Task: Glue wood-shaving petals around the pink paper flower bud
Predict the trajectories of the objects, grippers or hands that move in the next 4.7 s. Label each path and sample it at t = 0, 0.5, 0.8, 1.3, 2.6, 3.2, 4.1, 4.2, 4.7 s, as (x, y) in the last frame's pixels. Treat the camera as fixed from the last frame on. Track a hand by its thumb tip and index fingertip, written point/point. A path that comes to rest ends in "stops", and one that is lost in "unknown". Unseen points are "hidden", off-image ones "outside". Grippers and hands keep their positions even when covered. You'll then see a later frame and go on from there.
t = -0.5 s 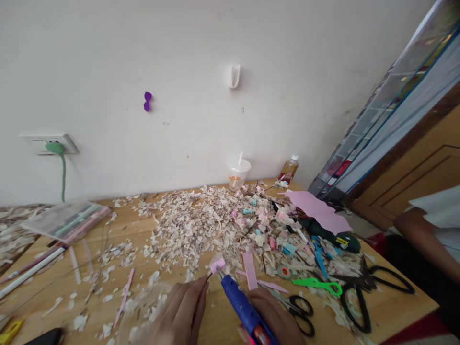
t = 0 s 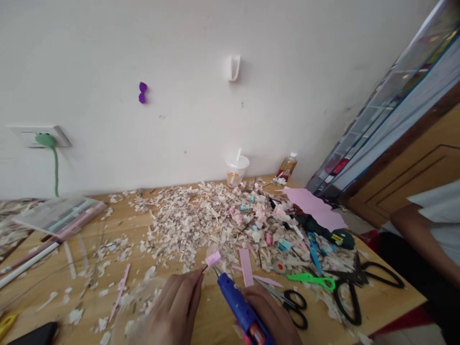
right hand: (243, 322)/(239, 304) (240, 325)/(236, 315) (238, 326)/(236, 310) (237, 323)/(237, 317) (237, 324)/(237, 320) (240, 320)/(241, 324) (245, 320)/(242, 320) (245, 320)/(242, 320) (243, 322)/(241, 324)

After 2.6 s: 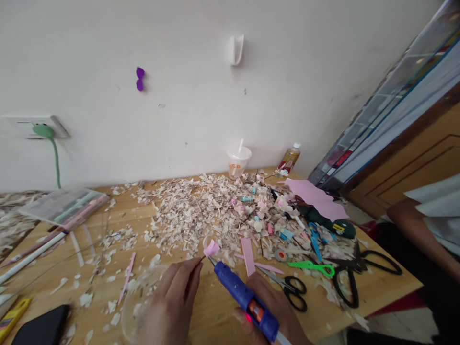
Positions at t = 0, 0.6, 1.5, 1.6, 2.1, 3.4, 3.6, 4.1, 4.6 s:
pink paper flower bud on a stem: (211, 249) (212, 246) (214, 246) (214, 246) (212, 249) (215, 250) (214, 251) (211, 255) (137, 271)
blue hot glue gun: (242, 294) (242, 294) (242, 293) (242, 294) (241, 296) (244, 294) (245, 294) (253, 297) (234, 306)
left hand: (199, 271)/(201, 263) (202, 268)/(201, 260) (203, 268)/(203, 260) (202, 268)/(203, 260) (201, 270)/(202, 263) (203, 269)/(203, 264) (204, 270)/(204, 264) (198, 271)/(202, 269) (129, 292)/(131, 288)
right hand: (241, 306)/(241, 303) (243, 303)/(244, 306) (248, 303)/(245, 303) (248, 303)/(246, 303) (246, 305)/(244, 306) (245, 303)/(246, 302) (246, 305)/(247, 302) (249, 309)/(244, 300) (223, 309)/(221, 302)

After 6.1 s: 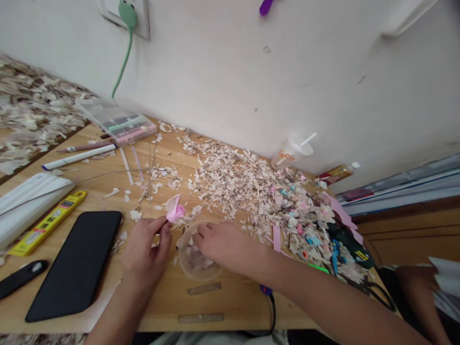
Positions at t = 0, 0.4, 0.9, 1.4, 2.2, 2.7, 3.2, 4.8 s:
pink paper flower bud on a stem: (175, 212) (174, 212) (176, 214) (177, 214) (179, 217) (179, 215) (176, 212) (190, 213)
left hand: (165, 226)/(171, 219) (164, 227)/(170, 221) (165, 226)/(170, 220) (165, 226)/(170, 221) (167, 227)/(172, 222) (167, 226)/(172, 221) (164, 226)/(171, 221) (194, 230)/(191, 225)
right hand: (208, 243)/(202, 241) (211, 245)/(206, 246) (214, 235)/(205, 236) (206, 248)/(196, 243) (207, 245)/(204, 241) (222, 232)/(216, 235) (208, 243)/(203, 239) unknown

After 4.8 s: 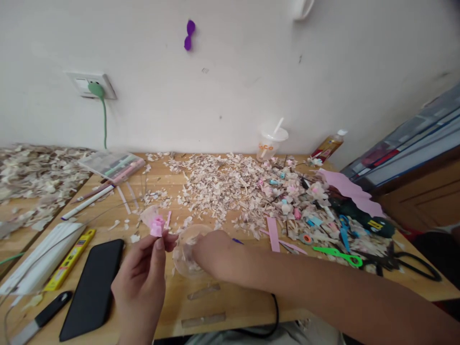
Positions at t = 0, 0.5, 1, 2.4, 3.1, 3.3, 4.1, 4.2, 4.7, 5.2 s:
pink paper flower bud on a stem: (157, 226) (163, 212) (167, 213) (244, 207) (232, 228) (226, 224) (241, 208) stops
pale wood-shaving petal: hidden hidden hidden (264, 219) (269, 227) (266, 228) (252, 219) (250, 222) (248, 217) (252, 219)
left hand: (162, 239)/(162, 236) (168, 228)/(169, 227) (170, 228)/(172, 226) (253, 226)/(245, 226) (232, 229)/(235, 226) (226, 228)/(228, 226) (226, 232)/(229, 218) (228, 233)/(230, 221) (226, 233)/(227, 221) (231, 231)/(231, 220)

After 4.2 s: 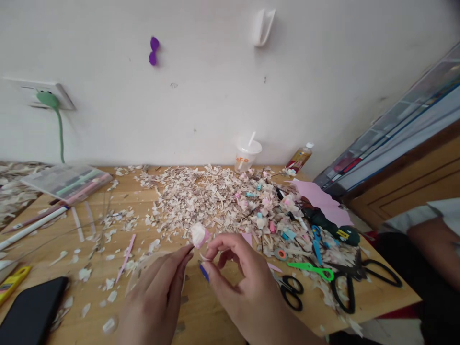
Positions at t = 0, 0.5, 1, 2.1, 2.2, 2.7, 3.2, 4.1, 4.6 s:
pink paper flower bud on a stem: (204, 235) (204, 235) (206, 237) (209, 237) (207, 236) (208, 237) (207, 237) (205, 262) (205, 260)
pale wood-shaving petal: (205, 257) (204, 250) (208, 252) (213, 253) (212, 252) (212, 248) (212, 248) (220, 268) (221, 269)
left hand: (186, 267)/(191, 251) (186, 266)/(190, 250) (191, 264)/(193, 249) (193, 265)/(196, 250) (193, 264)/(195, 250) (192, 264)/(195, 249) (193, 260)/(196, 251) (190, 267)/(202, 260) (192, 265)/(204, 257)
right hand: (213, 260)/(209, 252) (212, 258)/(207, 259) (215, 258)/(212, 244) (218, 259)/(213, 236) (216, 258)/(213, 235) (216, 252)/(212, 228) (213, 255)/(204, 231) (217, 270)/(217, 278) (216, 279)/(218, 281)

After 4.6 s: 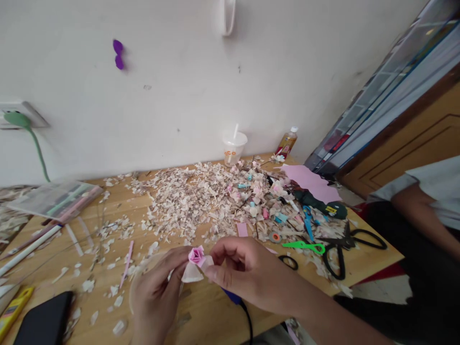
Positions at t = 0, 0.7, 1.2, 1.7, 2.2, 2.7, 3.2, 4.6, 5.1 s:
pink paper flower bud on a stem: (196, 256) (170, 245) (193, 243) (192, 244) (191, 250) (178, 240) (188, 235) (128, 255) (135, 240)
pale wood-shaving petal: (207, 263) (164, 261) (190, 258) (194, 256) (196, 260) (170, 258) (182, 246) hidden hidden
left hand: (184, 263)/(194, 254) (169, 260)/(174, 253) (184, 266)/(188, 256) (186, 266)/(190, 269) (184, 269)/(187, 259) (175, 262)/(180, 255) (178, 260)/(178, 248) (116, 281)/(100, 280) (125, 262)/(126, 260)
right hand: (201, 272)/(207, 273) (211, 250)/(210, 250) (194, 267)/(185, 254) (204, 262)/(196, 257) (205, 267)/(192, 261) (242, 246)/(232, 243) (241, 269)/(233, 263) unknown

